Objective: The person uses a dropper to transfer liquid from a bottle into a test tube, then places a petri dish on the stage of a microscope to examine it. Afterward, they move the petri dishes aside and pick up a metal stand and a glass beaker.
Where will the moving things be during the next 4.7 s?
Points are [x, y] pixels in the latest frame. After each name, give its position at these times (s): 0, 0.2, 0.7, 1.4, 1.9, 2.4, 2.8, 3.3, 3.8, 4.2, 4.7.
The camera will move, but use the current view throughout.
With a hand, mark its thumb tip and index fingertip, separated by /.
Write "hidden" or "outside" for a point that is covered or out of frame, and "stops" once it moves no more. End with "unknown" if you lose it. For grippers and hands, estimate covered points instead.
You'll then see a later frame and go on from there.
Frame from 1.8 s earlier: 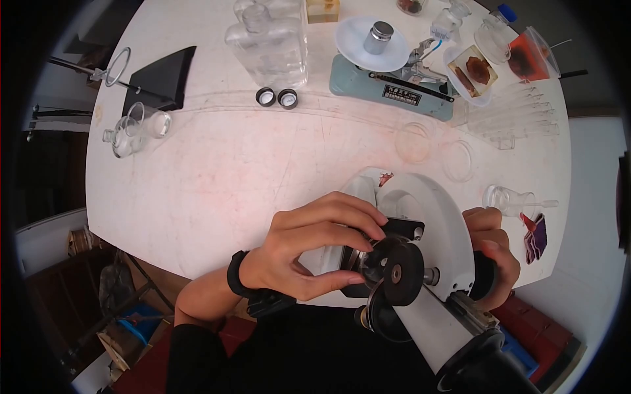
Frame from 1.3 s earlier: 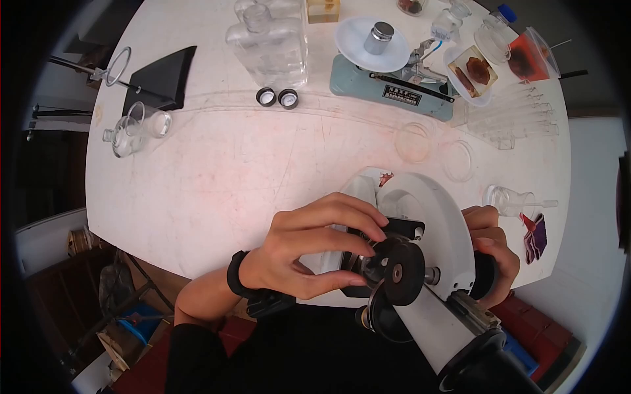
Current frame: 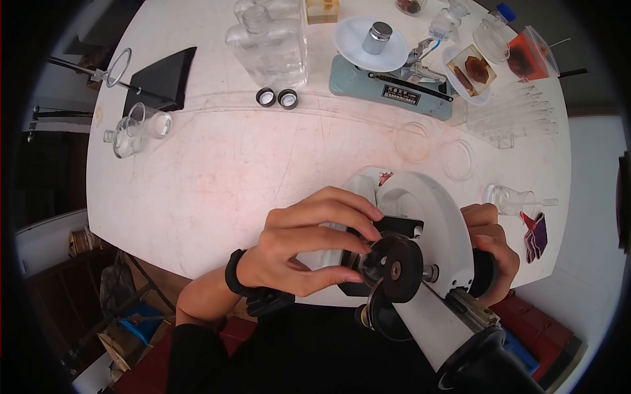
clear petri dish with dark specimen: [367, 256] [367, 256] [367, 256] [367, 256] [367, 257] [368, 256] [364, 260] [364, 271] [365, 271] [361, 285] [342, 302]
left hand: [360, 273]/[363, 252] [360, 273]/[363, 253] [359, 272]/[361, 252] [359, 276]/[358, 250] [358, 278]/[359, 251] [359, 277]/[362, 251] [360, 276]/[366, 250] [360, 292]/[379, 226] [372, 299]/[394, 219] [370, 303]/[391, 239] [344, 312]/[356, 266]
right hand: [441, 318]/[472, 235] [440, 319]/[473, 234] [440, 319]/[472, 234] [440, 317]/[470, 231] [441, 312]/[471, 231] [447, 302]/[481, 223] [451, 272]/[481, 207] [413, 275]/[431, 244] [390, 290]/[411, 254] [392, 294]/[418, 256] [387, 306]/[426, 265]

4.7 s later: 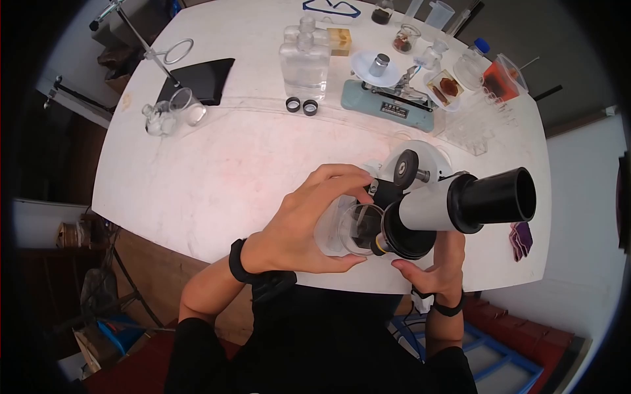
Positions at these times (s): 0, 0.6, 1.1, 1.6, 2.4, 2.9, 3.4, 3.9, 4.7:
clear petri dish with dark specimen: [361, 229] [324, 185] [364, 131] [377, 128] [376, 123] [370, 123] [368, 126] stops
left hand: [359, 253]/[374, 180] [327, 211]/[322, 136] [361, 156]/[361, 98] [378, 148]/[379, 102] [375, 141]/[376, 102] [369, 141]/[371, 105] stops
right hand: [394, 259]/[422, 209] [418, 248]/[436, 200] [432, 188]/[459, 125] [417, 155]/[421, 119] [404, 146]/[402, 109] [404, 157]/[404, 114] [407, 156]/[407, 113] stops

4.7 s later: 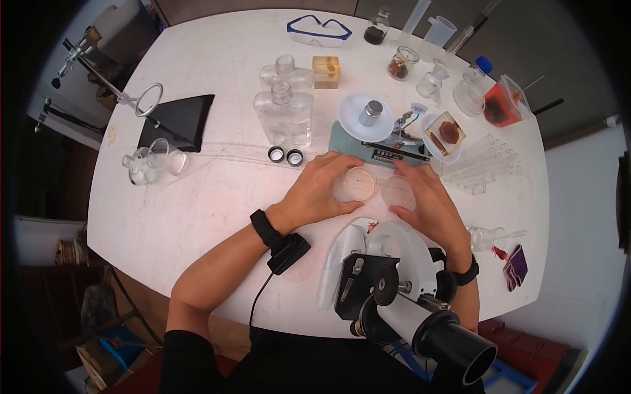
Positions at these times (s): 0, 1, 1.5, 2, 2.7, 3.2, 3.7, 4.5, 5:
right hand: [397, 209]/[399, 161] [401, 202]/[404, 182] stops

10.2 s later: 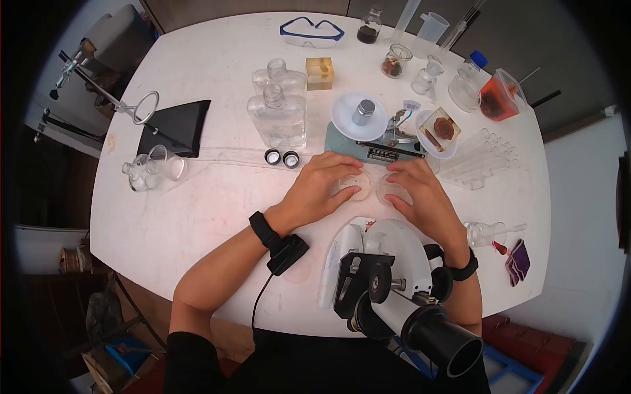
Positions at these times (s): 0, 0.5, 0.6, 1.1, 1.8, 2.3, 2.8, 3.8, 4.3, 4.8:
right hand: [391, 200]/[393, 182] [392, 199]/[393, 181] [394, 199]/[395, 181] [401, 198]/[402, 181] [397, 201]/[399, 183] [401, 197]/[404, 180] [406, 196]/[408, 179] [404, 196]/[410, 180] [397, 199]/[401, 181] [391, 198]/[394, 180]

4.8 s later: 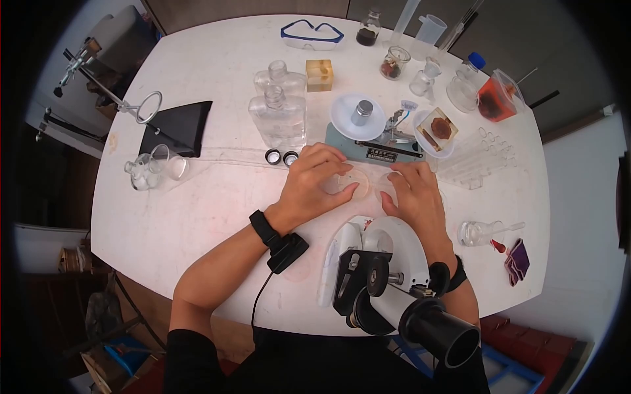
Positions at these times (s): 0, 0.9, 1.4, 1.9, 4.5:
right hand: [389, 197]/[392, 179] [392, 194]/[396, 176] [395, 191]/[399, 172] [393, 192]/[396, 173] [376, 191]/[386, 176]

